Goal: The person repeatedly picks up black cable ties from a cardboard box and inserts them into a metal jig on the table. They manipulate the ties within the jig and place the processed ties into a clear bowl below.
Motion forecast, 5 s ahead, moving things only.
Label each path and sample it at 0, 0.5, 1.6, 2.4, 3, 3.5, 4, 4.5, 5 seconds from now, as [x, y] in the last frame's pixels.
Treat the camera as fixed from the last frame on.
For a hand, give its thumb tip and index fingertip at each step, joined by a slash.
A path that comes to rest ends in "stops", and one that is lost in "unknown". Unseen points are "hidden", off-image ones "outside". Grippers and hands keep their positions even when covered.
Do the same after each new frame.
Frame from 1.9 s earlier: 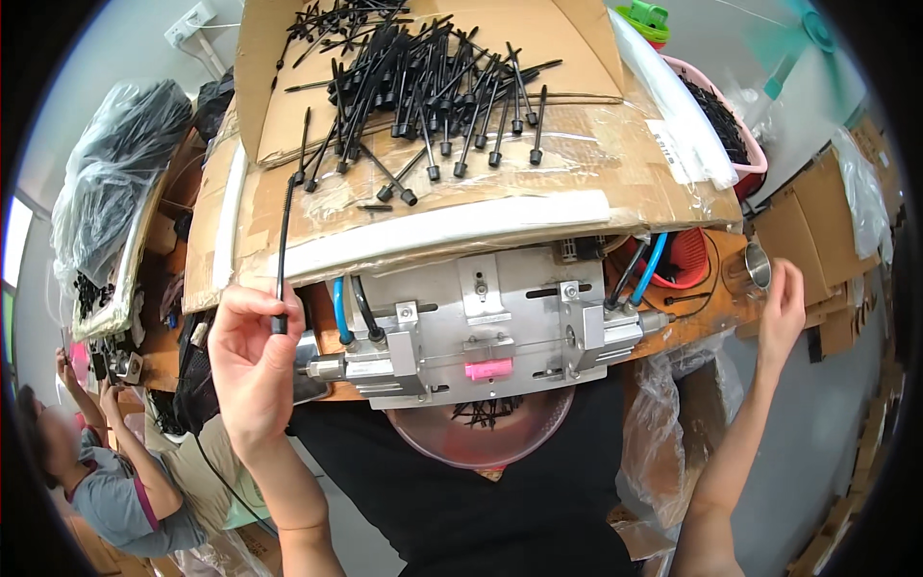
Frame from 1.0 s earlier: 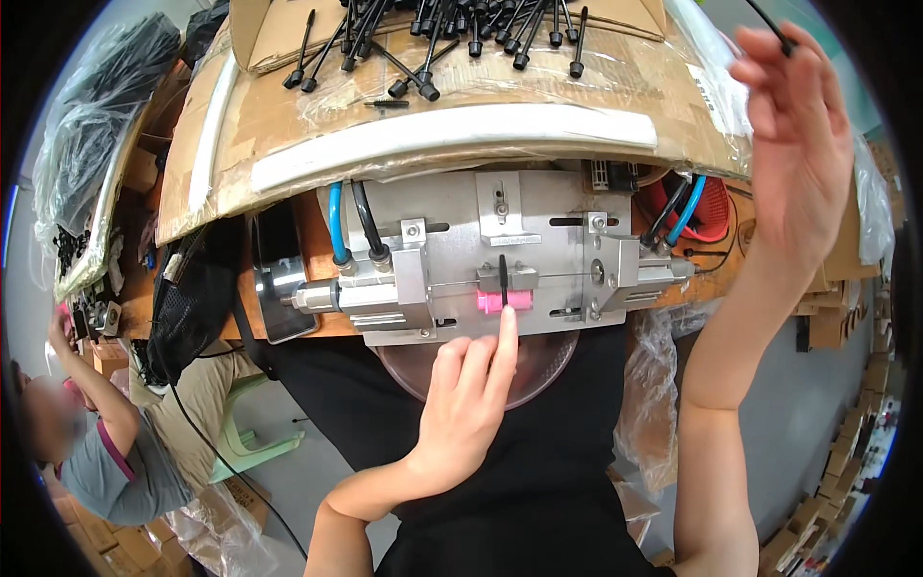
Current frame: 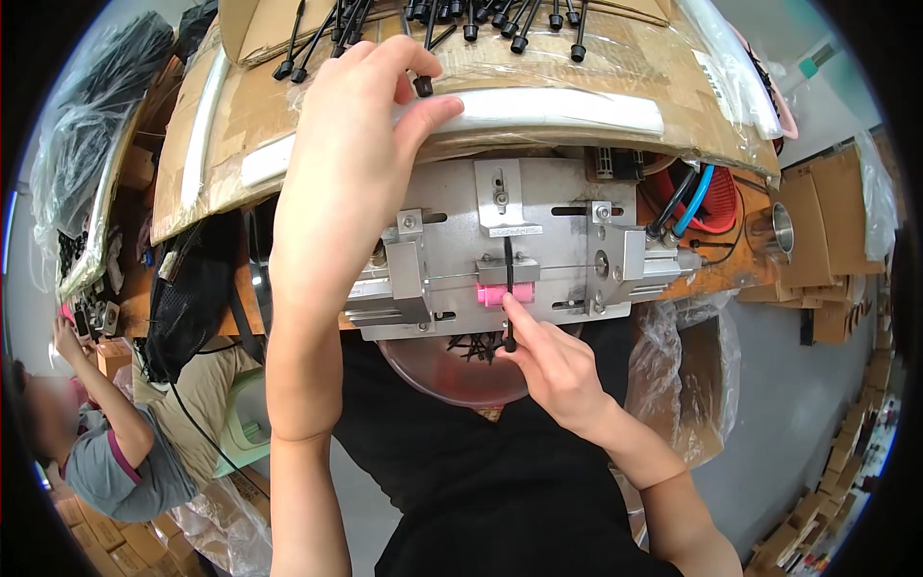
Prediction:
black cable tie: [509, 293] [507, 361] hidden hidden hidden hidden hidden hidden hidden
black cable tie: [424, 81] [470, 79] [510, 276] hidden hidden hidden hidden hidden hidden
black cable tie: [581, 29] [581, 29] [747, 133] [513, 303] hidden hidden hidden hidden hidden
black cable tie: hidden hidden [429, 41] [418, 51] [453, 179] [515, 275] [507, 275] hidden hidden
black cable tie: hidden hidden hidden hidden [520, 36] [738, 57] [515, 299] [526, 291] hidden
left hand: [436, 99]/[429, 74] [446, 73]/[446, 52] [507, 348]/[515, 287] [427, 60]/[421, 34] [457, 318]/[479, 216] [495, 355]/[517, 284] [470, 390]/[478, 311] [451, 87]/[488, 45] [390, 200]/[419, 129]
right hand: [506, 347]/[510, 291] [595, 60]/[596, 36] [812, 194]/[771, 149] [507, 357]/[513, 305] [532, 33]/[526, 23] [738, 105]/[728, 59] [524, 352]/[513, 306] [591, 272]/[584, 241] [603, 63]/[592, 48]

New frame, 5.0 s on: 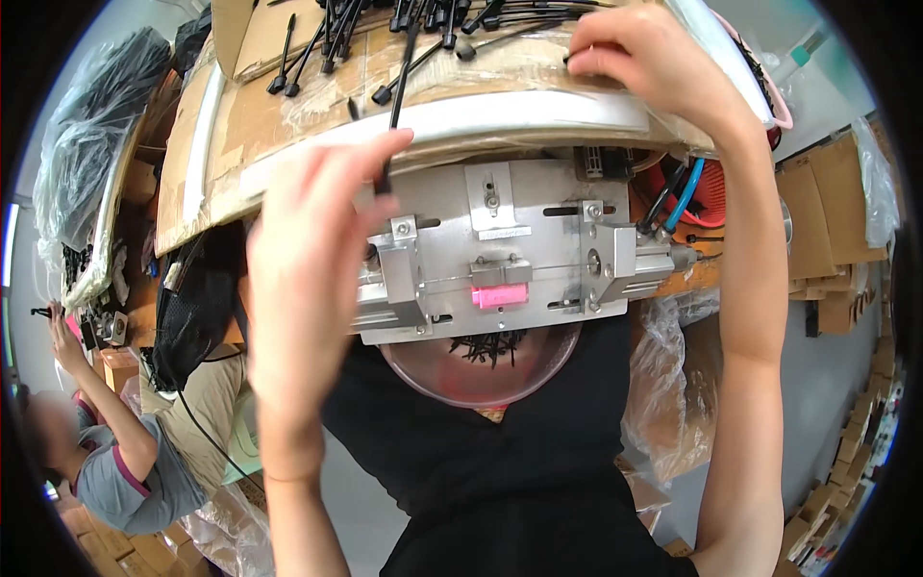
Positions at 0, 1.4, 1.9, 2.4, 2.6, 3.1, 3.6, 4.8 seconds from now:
black cable tie: [570, 61] [494, 300] hidden hidden hidden hidden hidden hidden
black cable tie: hidden [446, 174] [497, 279] hidden hidden hidden hidden hidden
black cable tie: [593, 40] [593, 40] [671, 72] [500, 291] [505, 294] hidden hidden hidden
black cable tie: [408, 72] [408, 72] [408, 72] [388, 73] [357, 84] hidden hidden hidden
black cable tie: hidden hidden hidden hidden hidden [454, 35] [407, 37] hidden
black cable tie: hidden hidden hidden hidden hidden [485, 20] hidden [504, 296]
left hand: [373, 208]/[396, 135] [446, 307]/[463, 205] [490, 356]/[500, 289] [355, 102]/[360, 95] [319, 119]/[321, 109] [441, 40]/[457, 15] [380, 128]/[395, 76] [457, 378]/[441, 302]
right hand: [581, 55]/[569, 41] [571, 262]/[561, 205] [675, 124]/[660, 63] [492, 350]/[497, 302] [504, 355]/[505, 298] [509, 18]/[473, 2] outside [509, 353]/[500, 297]

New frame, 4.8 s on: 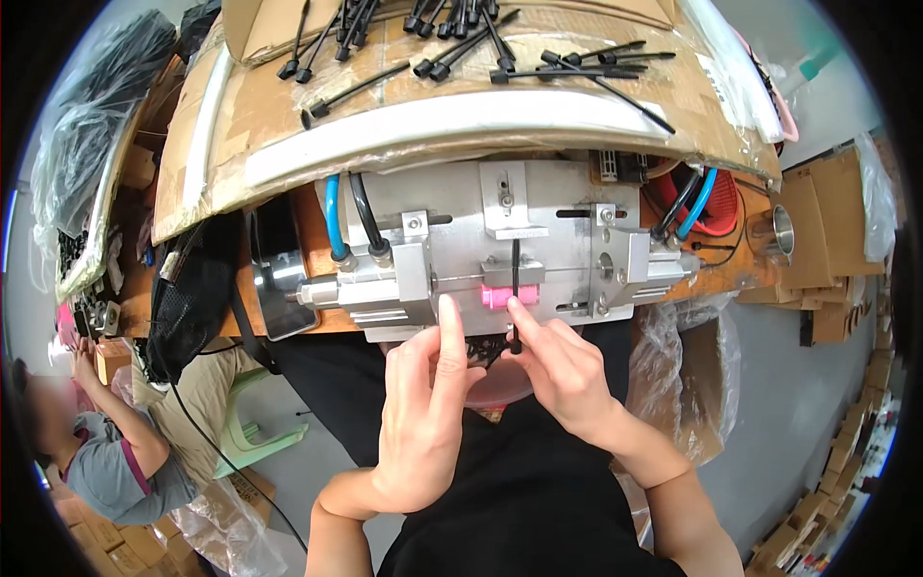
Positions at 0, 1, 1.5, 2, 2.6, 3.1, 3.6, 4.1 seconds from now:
black cable tie: [359, 88] [359, 88] [332, 84] hidden hidden hidden hidden hidden
left hand: [464, 375]/[457, 298] [522, 400]/[512, 381] [520, 409]/[510, 390] [522, 408]/[513, 390] [521, 409]/[512, 389] [515, 415]/[504, 398] [481, 346]/[500, 340] [331, 82]/[337, 66]
right hand: [516, 352]/[512, 296] [527, 40]/[543, 32] [375, 79]/[366, 66] outside [312, 104]/[343, 83] outside/[727, 9] outside outside

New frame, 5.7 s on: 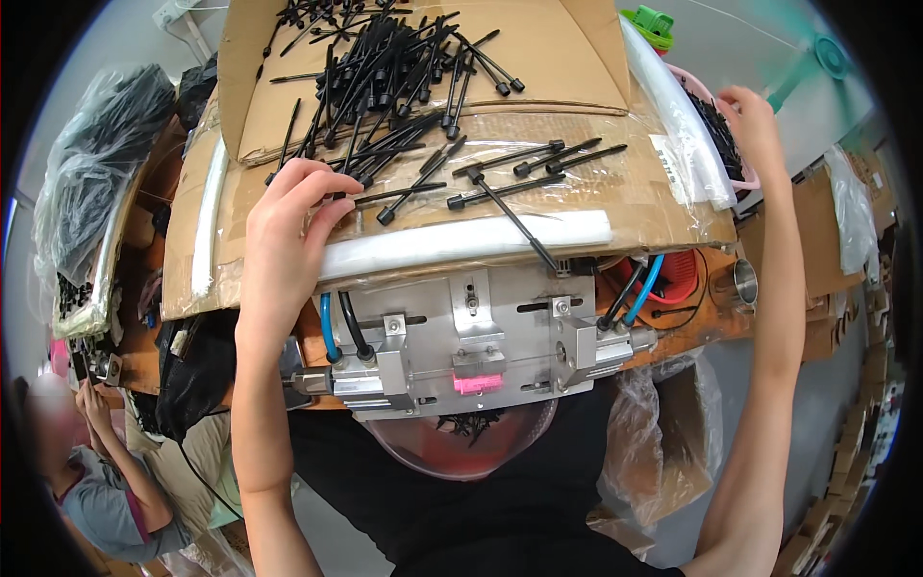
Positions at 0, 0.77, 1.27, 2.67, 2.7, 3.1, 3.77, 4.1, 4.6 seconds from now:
black cable tie: [392, 193] [471, 371] [486, 360] hidden hidden hidden hidden hidden hidden
black cable tie: hidden [646, 90] [728, 241] hidden hidden hidden hidden hidden hidden
black cable tie: [515, 221] [515, 221] [515, 221] [633, 231] [649, 239] [615, 360] [486, 376] hidden hidden
black cable tie: hidden [345, 224] [345, 224] [483, 366] [485, 366] [475, 366] hidden hidden hidden
black cable tie: [421, 180] [421, 180] [421, 180] [421, 180] [421, 180] [421, 180] [427, 217] [482, 370] [489, 362]
black cable tie: [505, 190] [505, 190] [505, 190] [505, 190] [505, 190] [505, 190] [505, 190] [470, 179] [658, 181]
left hand: [344, 202]/[350, 187] [475, 432]/[473, 386] [475, 424]/[483, 373] [471, 428]/[487, 375] [471, 429]/[487, 376] [471, 427]/[479, 375] [397, 292]/[410, 237] [482, 430]/[483, 389] [480, 422]/[488, 370]
right hand: [721, 99]/[722, 92] [679, 80]/[652, 82] [670, 327]/[701, 274] [657, 257]/[645, 209] [674, 291]/[661, 237] [575, 413]/[589, 391] [489, 429]/[482, 381] [492, 164]/[490, 150] [652, 232]/[648, 196]

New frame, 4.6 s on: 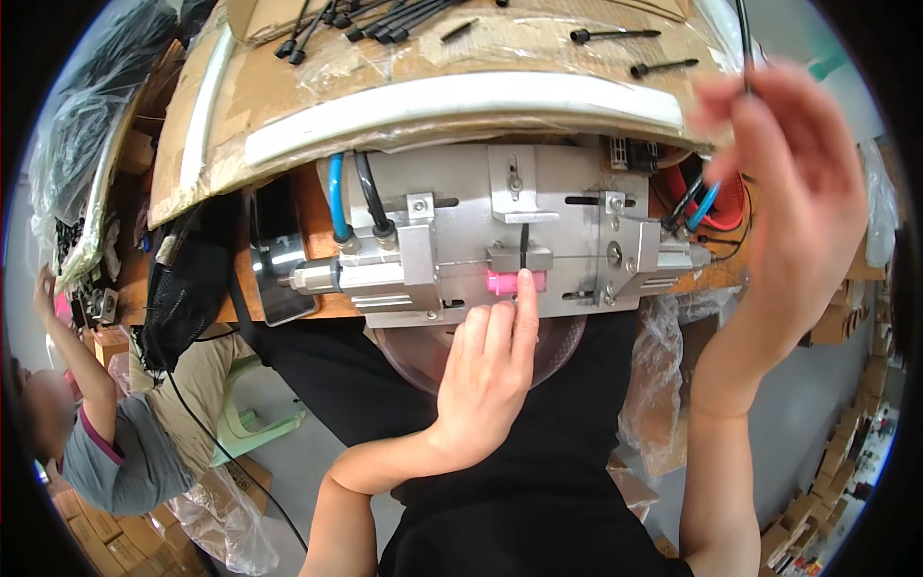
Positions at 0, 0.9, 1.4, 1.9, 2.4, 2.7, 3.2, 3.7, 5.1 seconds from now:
black cable tie: [744, 43] [514, 278] hidden hidden hidden hidden hidden hidden hidden
black cable tie: hidden [342, 58] [514, 267] [518, 293] hidden hidden hidden hidden hidden
black cable tie: [614, 35] [614, 35] [579, 184] [546, 281] [516, 280] [516, 280] hidden hidden hidden
black cable tie: [663, 66] [663, 66] [663, 66] [663, 66] [663, 66] [632, 58] [781, 95] [513, 280] hidden
black cable tie: hidden hidden hidden hidden hidden [472, 276] [520, 262] hidden hidden
left hand: [507, 337]/[523, 271] [336, 118]/[353, 17] [496, 352]/[519, 283] [389, 261]/[434, 180] [379, 271]/[394, 226] [458, 392]/[480, 344] [498, 342]/[520, 270] [466, 369]/[460, 291] [506, 340]/[515, 274]
right hand: [740, 97]/[731, 61] [561, 293]/[561, 236] outside [542, 342]/[546, 300] [591, 287]/[586, 238] [648, 60]/[630, 36] [794, 161]/[786, 119] [511, 338]/[520, 287] unknown

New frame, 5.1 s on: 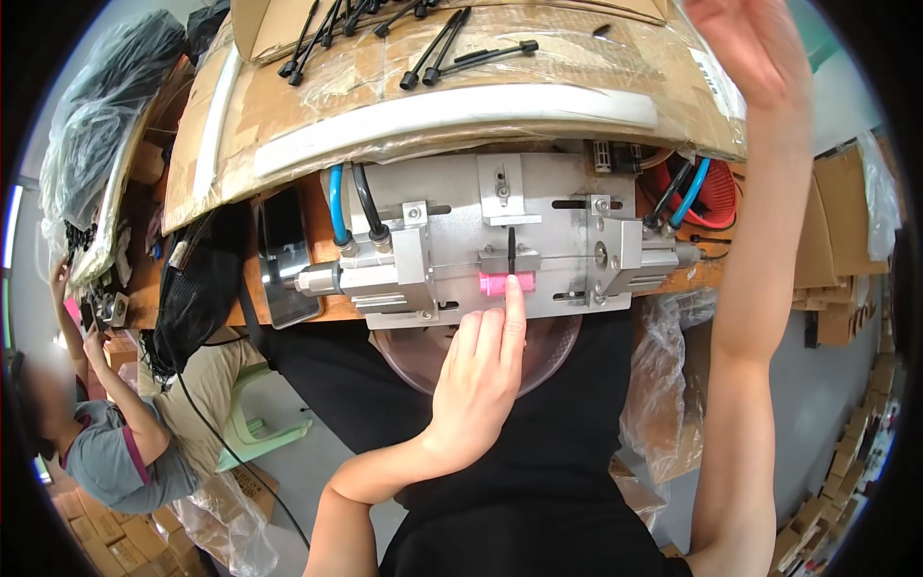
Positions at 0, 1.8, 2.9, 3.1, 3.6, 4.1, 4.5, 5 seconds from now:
black cable tie: [447, 46] [513, 267] hidden hidden hidden hidden hidden hidden
black cable tie: [490, 56] [700, 36] hidden hidden hidden hidden hidden hidden
black cable tie: [430, 49] [430, 49] [508, 268] [512, 266] hidden hidden hidden hidden
short black plastic piece: [601, 29] [601, 29] [687, 42] [565, 44] hidden hidden hidden hidden
left hand: [505, 343]/[513, 276] [498, 349]/[514, 280] [501, 343]/[514, 280] [510, 341]/[517, 277] outside [285, 397]/[277, 368] [313, 93]/[318, 72] [367, 78]/[386, 46]

